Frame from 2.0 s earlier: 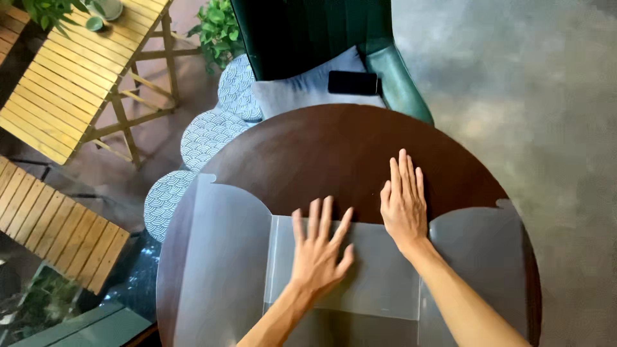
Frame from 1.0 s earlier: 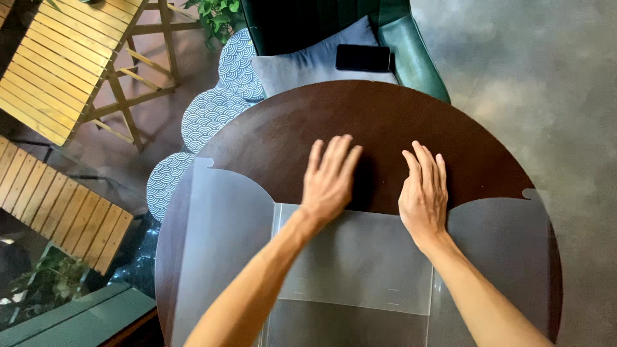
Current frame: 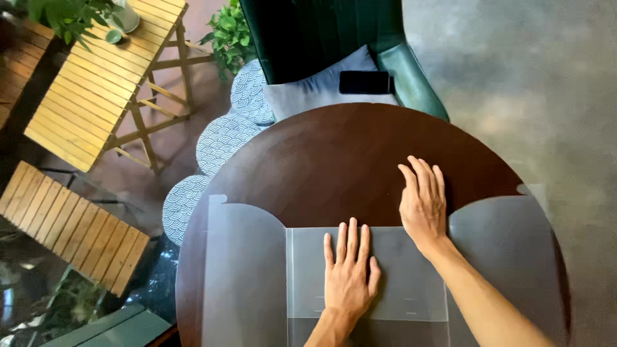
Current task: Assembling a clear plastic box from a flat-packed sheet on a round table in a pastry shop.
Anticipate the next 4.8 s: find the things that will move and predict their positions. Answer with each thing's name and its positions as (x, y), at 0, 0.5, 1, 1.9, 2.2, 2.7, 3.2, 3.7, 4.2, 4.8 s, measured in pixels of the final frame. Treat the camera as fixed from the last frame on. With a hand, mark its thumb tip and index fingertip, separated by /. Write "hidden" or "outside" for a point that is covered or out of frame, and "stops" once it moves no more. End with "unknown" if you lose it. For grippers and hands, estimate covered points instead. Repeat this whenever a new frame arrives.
clear plastic box sheet: (368, 320) (370, 329) (372, 325) (389, 332) (402, 345) outside outside (390, 346) (386, 345) (393, 343)
left hand: (372, 258)/(364, 225) (377, 262)/(370, 228) (463, 249)/(446, 205) (468, 242)/(474, 230) (482, 263)/(491, 241) (497, 283)/(503, 251) (508, 296)/(500, 254) (503, 294)/(495, 252) (502, 292)/(488, 247) outside/(518, 322)
right hand: (416, 183)/(401, 165) (483, 235)/(487, 196) (491, 231)/(499, 175) (536, 263)/(519, 234) (547, 291)/(554, 260) (535, 286)/(534, 253) (521, 288)/(526, 254) (511, 282)/(526, 247) (534, 284)/(539, 250) (521, 248)/(520, 219)

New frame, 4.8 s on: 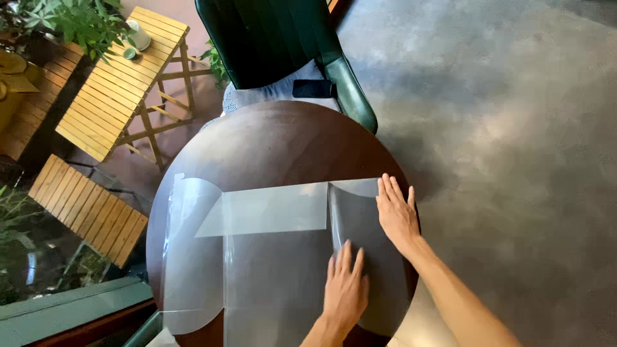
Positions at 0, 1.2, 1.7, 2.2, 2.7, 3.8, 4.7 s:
clear plastic box sheet: (278, 258) (280, 253) (279, 252) (279, 251) (279, 250) (282, 245) (283, 243)
left hand: (366, 274)/(362, 245) (352, 314)/(356, 303) (345, 297)/(349, 299) (348, 295)/(351, 296) (359, 305)/(353, 274) (368, 292)/(370, 255) (366, 293)/(370, 256)
right hand: (378, 200)/(380, 180) (396, 309)/(395, 311) (393, 293)/(395, 296) (395, 303)/(398, 299) (393, 297)/(397, 297) (395, 290)/(399, 291) (396, 292)/(402, 298)

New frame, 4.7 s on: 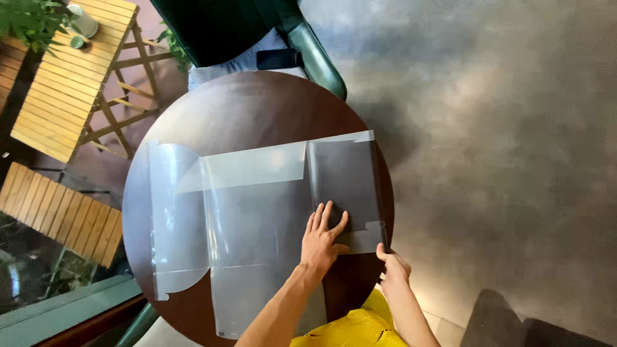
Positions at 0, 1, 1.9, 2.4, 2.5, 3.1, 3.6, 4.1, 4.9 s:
clear plastic box sheet: (262, 214) (260, 214) (262, 214) (263, 213) (263, 211) (250, 224) (241, 224) (245, 222) (232, 238)
left hand: (347, 249)/(348, 214) (370, 246)/(350, 204) (336, 254)/(341, 209) (333, 253)/(340, 210) (333, 254)/(339, 211) (262, 319)/(252, 288) (243, 337)/(244, 295) (157, 306)/(153, 276) (170, 315)/(168, 320)
right hand: (376, 245)/(383, 249) (380, 240)/(381, 244) (373, 242)/(377, 248) (360, 242)/(383, 246) (359, 241)/(388, 246) (338, 263)/(372, 252) (339, 279)/(350, 257) (261, 322)/(261, 296) (219, 302)/(212, 288)

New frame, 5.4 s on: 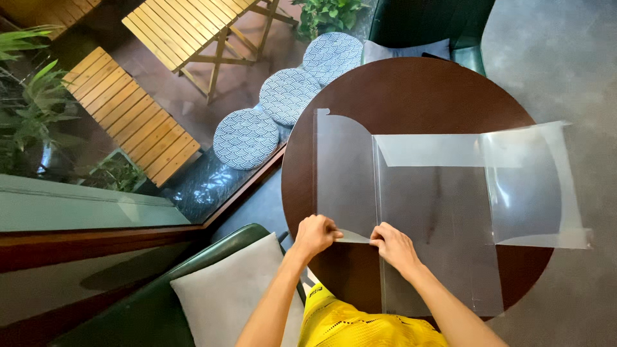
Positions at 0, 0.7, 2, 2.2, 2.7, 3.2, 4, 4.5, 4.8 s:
clear plastic box sheet: (434, 198) (434, 196) (436, 193) (434, 195) (543, 140) (611, 163) (485, 176) (466, 184) (456, 186)
left hand: (340, 233)/(335, 234) (338, 232)/(335, 229) (338, 229)/(322, 221) (367, 228)/(359, 216) (510, 230)/(483, 183) outside/(583, 205) (458, 213)/(460, 182) (423, 202)/(428, 185) (410, 195)/(414, 194)
right hand: (370, 241)/(374, 243) (364, 240)/(371, 234) (367, 236)/(369, 238) (375, 227)/(375, 231) (496, 223)/(509, 220) (591, 266)/(585, 268) (454, 260)/(459, 212) (430, 234)/(428, 203) (427, 238)/(417, 203)

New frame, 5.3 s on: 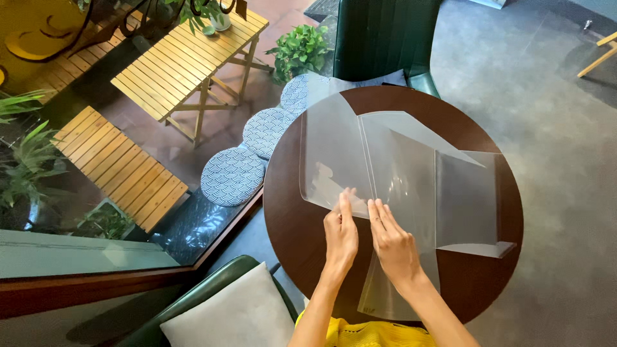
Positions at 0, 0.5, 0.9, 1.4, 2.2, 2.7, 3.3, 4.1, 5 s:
clear plastic box sheet: (403, 191) (406, 192) (404, 192) (405, 193) (433, 190) (431, 201) (388, 170) (381, 167) (390, 183)
left hand: (343, 196)/(351, 187) (329, 199)/(343, 229) (316, 202)/(325, 225) (304, 206)/(328, 205) (336, 253)/(341, 244) (313, 190)/(312, 189) (323, 258)/(321, 254) (328, 274)/(326, 243) (345, 243)/(352, 247)
right hand: (380, 227)/(370, 204) (376, 225)/(368, 204) (390, 229)/(366, 205) (386, 234)/(361, 206) (405, 255)/(400, 240) (400, 273)/(398, 271) (431, 235)/(430, 236) (335, 257)/(332, 259) (361, 279)/(359, 282)

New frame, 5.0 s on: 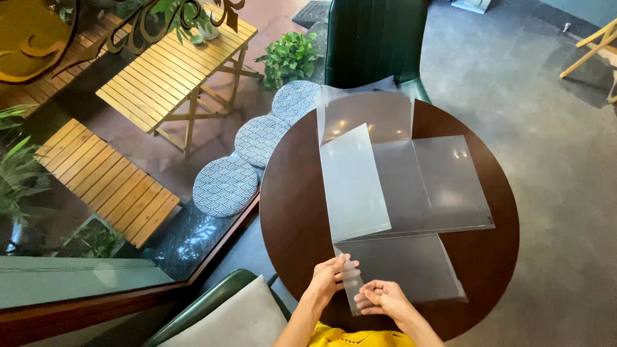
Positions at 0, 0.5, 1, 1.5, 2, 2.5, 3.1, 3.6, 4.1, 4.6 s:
clear plastic box sheet: (388, 191) (385, 193) (389, 184) (390, 177) (389, 177) (390, 178) (390, 180) (389, 179) stops
left hand: (344, 254)/(351, 257) (347, 260)/(349, 262) (352, 253)/(353, 254) (371, 272)/(371, 271) (368, 283)/(368, 279) (367, 286)/(367, 288) (354, 259)/(353, 270) (353, 251)/(348, 265) (352, 245)/(349, 258) (362, 254)/(359, 263)
right hand: (362, 290)/(360, 293) (359, 292)/(359, 292) (364, 286)/(377, 299) (375, 284)/(379, 286) (373, 282)/(377, 285) (369, 284)/(372, 286) (362, 281)/(363, 287) (349, 284)/(349, 299) (353, 278)/(353, 295) (364, 278)/(360, 286)

